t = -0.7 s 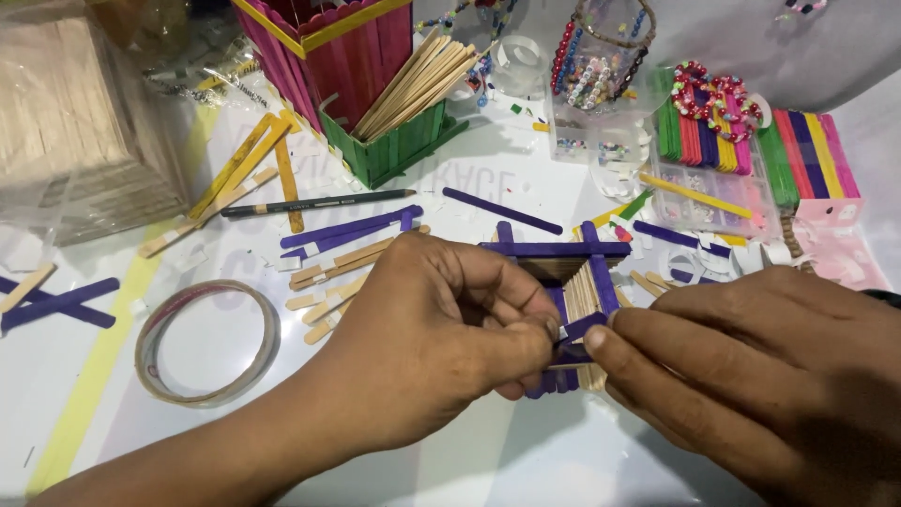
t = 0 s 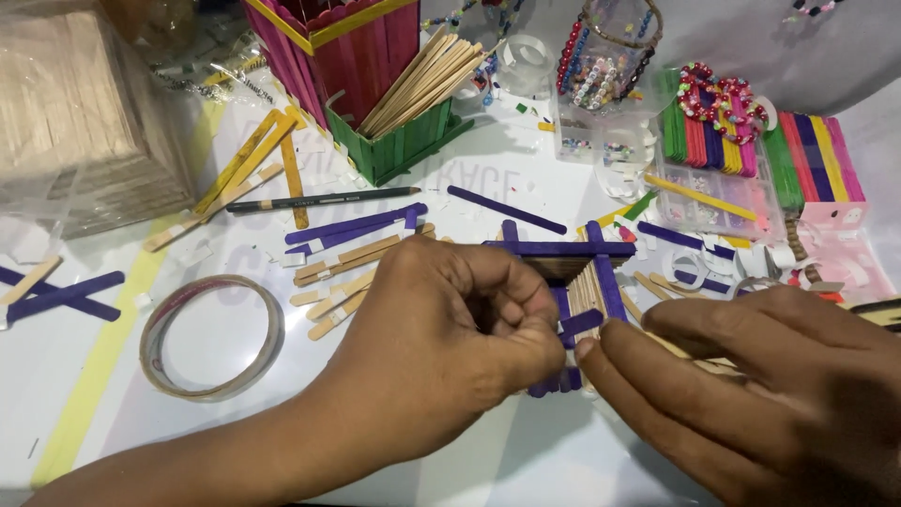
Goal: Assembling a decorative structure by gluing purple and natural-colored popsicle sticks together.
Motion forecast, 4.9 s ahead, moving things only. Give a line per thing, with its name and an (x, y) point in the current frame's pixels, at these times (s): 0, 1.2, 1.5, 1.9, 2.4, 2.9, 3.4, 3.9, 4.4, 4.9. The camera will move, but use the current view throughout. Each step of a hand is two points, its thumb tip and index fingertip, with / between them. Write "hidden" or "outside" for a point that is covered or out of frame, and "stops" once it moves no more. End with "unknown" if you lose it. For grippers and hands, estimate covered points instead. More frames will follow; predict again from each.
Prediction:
purple popsicle stick with white tape: (577, 325) (579, 333) (579, 336) (576, 338) (580, 331) (589, 332) (590, 344) (581, 336) (578, 304) (577, 307)
left hand: (541, 344)/(543, 352) (544, 351)/(550, 361) (546, 356)/(544, 366) (549, 360)/(544, 371) (546, 345)/(555, 350) (567, 334)/(572, 341) (577, 330)/(577, 326) (558, 359)/(594, 331) (564, 326)/(579, 280) (558, 331)/(575, 279)
right hand: (651, 389)/(591, 352) (647, 378)/(593, 340) (650, 384)/(590, 351) (641, 389)/(588, 354) (657, 385)/(596, 345) (676, 436)/(605, 345) (701, 406)/(609, 355) (634, 380)/(599, 339) (625, 350)/(616, 321) (615, 351)/(615, 329)

